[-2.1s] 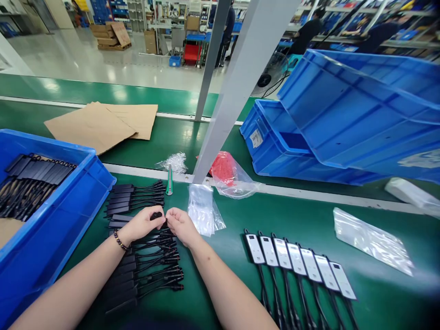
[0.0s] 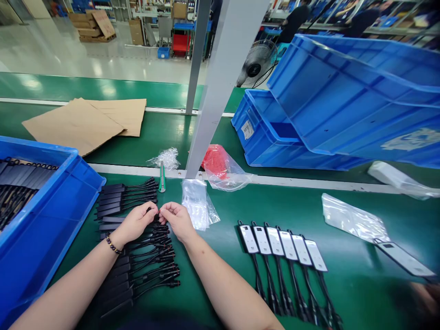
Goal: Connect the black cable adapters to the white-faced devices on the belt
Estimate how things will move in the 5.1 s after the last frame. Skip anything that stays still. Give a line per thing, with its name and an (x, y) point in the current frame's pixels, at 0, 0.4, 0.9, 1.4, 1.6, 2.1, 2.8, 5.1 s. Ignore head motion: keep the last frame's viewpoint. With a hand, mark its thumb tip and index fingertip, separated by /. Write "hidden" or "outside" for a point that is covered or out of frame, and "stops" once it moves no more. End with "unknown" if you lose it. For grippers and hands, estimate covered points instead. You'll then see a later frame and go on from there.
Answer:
left hand: (157, 210)/(157, 216) (159, 212)/(159, 214) (158, 217)/(157, 213) (156, 220)/(160, 200) (155, 220)/(160, 200) (155, 218)/(159, 198) (158, 213)/(158, 211) (157, 206)/(157, 209)

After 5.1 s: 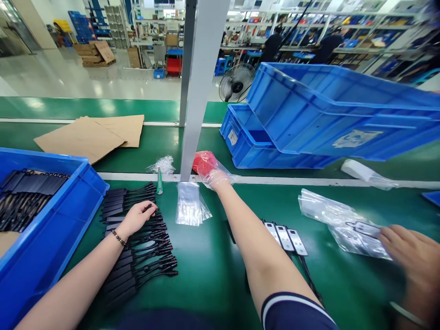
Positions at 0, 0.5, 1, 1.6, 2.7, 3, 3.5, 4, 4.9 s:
bunch of black cable adapters: (148, 209) (146, 205) (149, 208) (149, 210) (153, 218) (154, 215) (150, 220) (150, 220) hidden
bunch of black cable adapters: hidden hidden hidden (143, 194) (143, 194) (143, 194) (143, 197) (145, 200) (149, 204)
left hand: (157, 207)/(157, 211) (155, 203)/(154, 205) (158, 208)/(158, 210) (155, 207)/(156, 207) (159, 215)/(155, 218) (156, 211)/(158, 213) (138, 195)/(143, 192) (140, 207)/(146, 198) (155, 210)/(156, 208)

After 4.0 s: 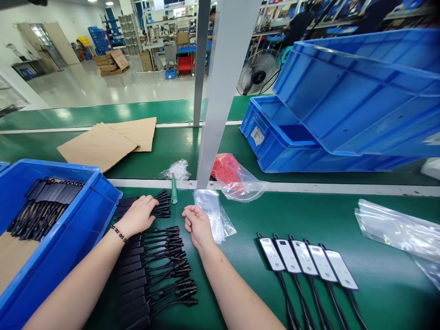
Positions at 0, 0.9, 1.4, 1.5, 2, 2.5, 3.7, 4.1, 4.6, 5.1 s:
bunch of black cable adapters: (158, 209) (162, 215) (162, 210) (161, 209) (162, 209) (161, 210) (164, 212) (164, 215) stops
left hand: (153, 216)/(159, 206) (169, 220)/(170, 218) (169, 212)/(170, 214) (169, 212)/(169, 217) (169, 213)/(167, 215) (169, 214)/(167, 218) (170, 214)/(168, 215) (172, 213)/(168, 218) (170, 213)/(170, 216) (170, 210)/(170, 212)
right hand: (185, 210)/(186, 210) (180, 203)/(181, 204) (173, 210)/(173, 213) (172, 211)/(173, 215) (171, 212)/(172, 215) (169, 212)/(171, 216) (173, 210)/(174, 213) (174, 213)/(174, 217) (178, 205)/(177, 204) (178, 206)/(179, 207)

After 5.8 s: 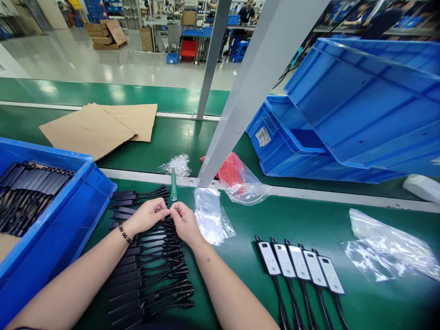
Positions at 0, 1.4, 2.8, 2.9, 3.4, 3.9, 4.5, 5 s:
left hand: (170, 212)/(164, 214) (149, 203)/(149, 199) (165, 197)/(165, 195) (164, 197)/(163, 197) (164, 200)/(160, 201) (165, 192)/(163, 197) (165, 194)/(166, 194) (164, 196)/(164, 197)
right hand: (172, 210)/(171, 214) (180, 202)/(180, 200) (166, 195)/(166, 195) (166, 195)/(167, 195) (161, 199)/(166, 201) (176, 192)/(178, 185) (173, 191)/(173, 190) (169, 193)/(169, 194)

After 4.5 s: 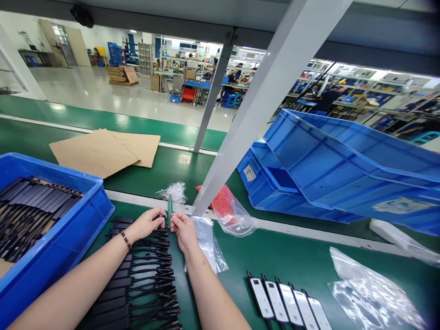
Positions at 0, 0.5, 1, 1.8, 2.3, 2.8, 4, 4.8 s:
clear bag of red parts: (231, 212) (231, 212) (231, 212) (231, 212) (231, 212) (231, 212) (227, 204) (227, 212)
bunch of black cable adapters: (159, 218) (159, 222) (158, 223) (157, 219) (157, 223) (158, 224) (153, 229) (153, 229)
left hand: (165, 219)/(166, 219) (164, 221)/(163, 223) (166, 224)/(160, 227) (161, 217)/(162, 215) (161, 221)/(160, 221) (165, 223)/(159, 224) (121, 263)/(123, 247) outside
right hand: (173, 217)/(173, 216) (169, 219)/(168, 220) (166, 223)/(166, 226) (171, 216)/(170, 217) (166, 220)/(166, 221) (163, 221)/(165, 225) (235, 220)/(233, 221) (231, 228)/(234, 223)

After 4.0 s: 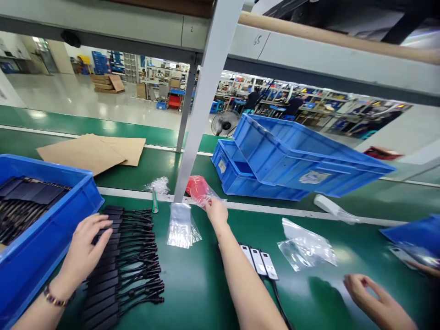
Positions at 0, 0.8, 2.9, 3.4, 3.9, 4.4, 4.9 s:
green tweezers: (155, 201) (155, 201) hidden (257, 258) (204, 271) (176, 296) (186, 241)
white-faced black device with cables: (103, 323) (103, 323) hidden hidden hidden (157, 268) (157, 263)
left hand: (111, 233)/(112, 223) (93, 323)/(96, 301) unknown
right hand: (208, 203)/(207, 204) (200, 205)/(204, 202) (238, 267)/(255, 274) (254, 262)/(273, 269) (193, 268)/(191, 272) (167, 297)/(172, 297) (180, 246)/(177, 240)

